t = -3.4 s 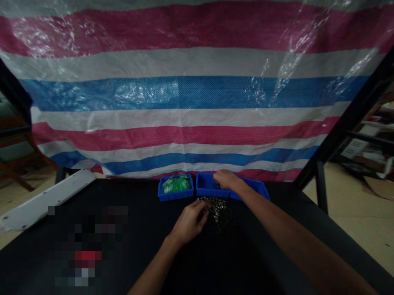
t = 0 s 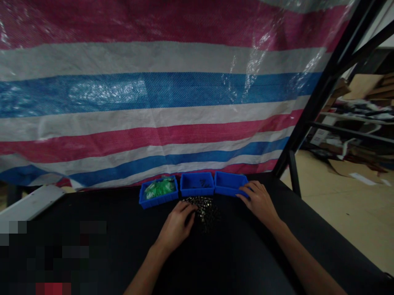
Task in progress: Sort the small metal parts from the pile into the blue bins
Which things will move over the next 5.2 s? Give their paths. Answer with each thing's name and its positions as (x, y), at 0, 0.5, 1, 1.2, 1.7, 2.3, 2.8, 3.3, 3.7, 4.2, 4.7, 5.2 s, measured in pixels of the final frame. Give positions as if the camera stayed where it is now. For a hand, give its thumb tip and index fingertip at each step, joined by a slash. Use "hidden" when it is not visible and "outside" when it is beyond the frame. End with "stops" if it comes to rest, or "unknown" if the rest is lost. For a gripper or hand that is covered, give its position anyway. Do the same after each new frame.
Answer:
small dark metal part: hidden hidden hidden (207, 215) (207, 213) (215, 201) hidden hidden hidden hidden hidden hidden
small dark metal part: hidden hidden hidden hidden hidden hidden hidden (191, 214) (197, 218) (205, 189) hidden hidden
left hand: (194, 213)/(200, 210) (191, 215)/(196, 214) (210, 234)/(209, 220) (202, 226)/(205, 219) (194, 213)/(194, 210) (189, 214)/(193, 209) (191, 227)/(194, 225) (189, 218)/(190, 212) (194, 222)/(194, 214) (190, 227)/(192, 230) (189, 224)/(192, 224) (189, 219)/(188, 217)
right hand: (239, 192)/(239, 189) (240, 194)/(236, 186) (212, 219)/(208, 211) (209, 216)/(207, 213) (205, 213)/(207, 211) (215, 204)/(214, 198) (208, 187)/(210, 178) (202, 216)/(198, 209) (199, 221)/(196, 218) (205, 191)/(205, 182) (209, 202)/(206, 195) (197, 218)/(193, 211)

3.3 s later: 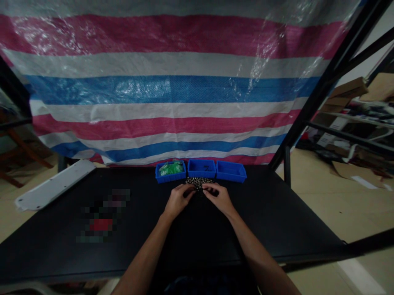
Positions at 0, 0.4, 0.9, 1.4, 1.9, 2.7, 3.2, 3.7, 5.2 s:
small dark metal part: (196, 188) (200, 191) (208, 171) hidden hidden hidden hidden hidden hidden
small dark metal part: hidden hidden hidden (195, 193) (198, 188) (205, 168) hidden hidden hidden
left hand: (194, 191)/(195, 187) (198, 194)/(198, 188) (195, 197)/(196, 200) (194, 195)/(196, 196) (194, 191)/(193, 190) (185, 195)/(188, 194) (191, 179)/(195, 180) (196, 180)/(193, 178) (196, 186)/(195, 183)
right hand: (204, 190)/(202, 185) (202, 193)/(200, 191) (208, 172)/(209, 166) (210, 180)/(208, 176) (200, 191)/(197, 186) (205, 178)/(206, 167) (212, 177)/(210, 173) (200, 185)/(199, 182) (198, 187)/(197, 184)

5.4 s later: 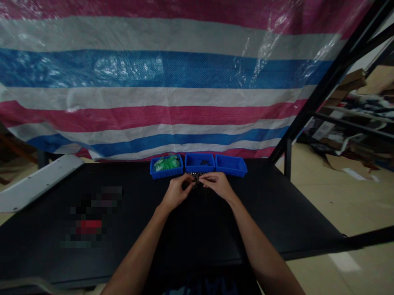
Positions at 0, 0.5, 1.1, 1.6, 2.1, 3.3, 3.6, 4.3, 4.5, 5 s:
small dark metal part: (198, 179) (202, 163) hidden hidden hidden hidden hidden hidden hidden hidden
left hand: (195, 183)/(196, 181) (195, 190)/(198, 189) (192, 187)/(195, 188) (193, 184)/(193, 180) (192, 185)/(192, 181) (193, 182)/(193, 178) (194, 183)/(195, 179) (192, 189)/(195, 189) (191, 184)/(193, 184) (193, 184)/(195, 183)
right hand: (199, 180)/(198, 178) (202, 164)/(199, 158) (207, 171)/(203, 167) (198, 183)/(194, 180) (195, 189)/(191, 184) (198, 182)/(194, 179) (197, 184)/(195, 181) (204, 171)/(202, 163) (201, 174)/(199, 170) (198, 183)/(198, 180)

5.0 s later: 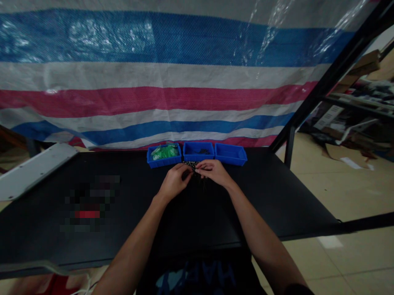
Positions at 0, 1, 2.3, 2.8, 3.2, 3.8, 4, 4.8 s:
small dark metal part: (195, 170) (192, 168) (199, 161) hidden hidden hidden hidden hidden
small dark metal part: hidden hidden hidden hidden hidden hidden (199, 179) (193, 168)
left hand: (191, 173)/(193, 172) (190, 171)/(191, 168) (189, 171)/(191, 170) (190, 173)/(191, 167) (197, 181)/(197, 174) (199, 181)/(201, 178) (198, 183)/(200, 182) (191, 168)/(191, 168)
right hand: (196, 172)/(196, 169) (195, 173)/(192, 168) (199, 164)/(197, 160) (194, 175)/(191, 170) (201, 159)/(200, 149) (200, 161)/(199, 150) (200, 160)/(199, 150) (196, 171)/(193, 166)

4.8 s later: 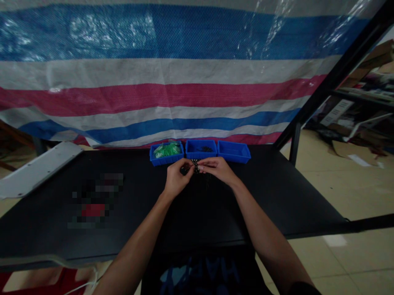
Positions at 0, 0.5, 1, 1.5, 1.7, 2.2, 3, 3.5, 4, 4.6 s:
small dark metal part: hidden hidden hidden (193, 163) (196, 164) (202, 164) (207, 153) hidden hidden hidden
small shiny metal part: hidden hidden hidden hidden hidden hidden (194, 169) (197, 165) (209, 155) (218, 150)
left hand: (194, 166)/(194, 166) (198, 178)/(199, 178) (197, 177)/(199, 179) (193, 167)/(195, 165) (194, 167)/(194, 162) (197, 173)/(197, 167) (194, 170)/(195, 169) (197, 169)/(192, 165) (192, 169)/(195, 165) (187, 170)/(191, 169)
right hand: (199, 168)/(196, 164) (205, 156)/(206, 142) (207, 155)/(206, 146) (202, 163)/(199, 159) (200, 168)/(197, 164) (202, 164)/(200, 162) (210, 153)/(208, 151) (199, 169)/(197, 165) (210, 154)/(211, 153) (220, 148)/(219, 146)

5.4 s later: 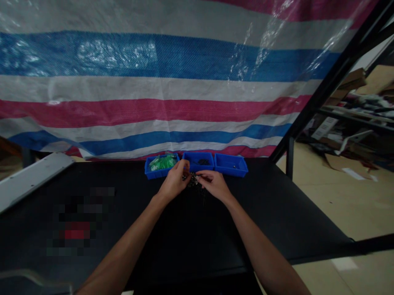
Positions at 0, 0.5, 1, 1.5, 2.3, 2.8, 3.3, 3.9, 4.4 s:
small dark metal part: hidden hidden hidden (187, 173) (196, 175) (208, 171) hidden hidden hidden
left hand: (190, 176)/(190, 169) (190, 179)/(190, 173) (181, 181)/(186, 179) (186, 176)/(189, 171) (189, 174)/(189, 174) (180, 181)/(186, 178) (185, 174)/(188, 173) (192, 174)/(190, 177) (183, 180)/(187, 180)
right hand: (196, 178)/(194, 174) (194, 180)/(193, 180) (222, 162)/(225, 157) (208, 167)/(207, 163) (197, 176)/(196, 174) (209, 172)/(206, 169) (206, 174)/(202, 173) (191, 181)/(190, 177) (220, 161)/(224, 157)

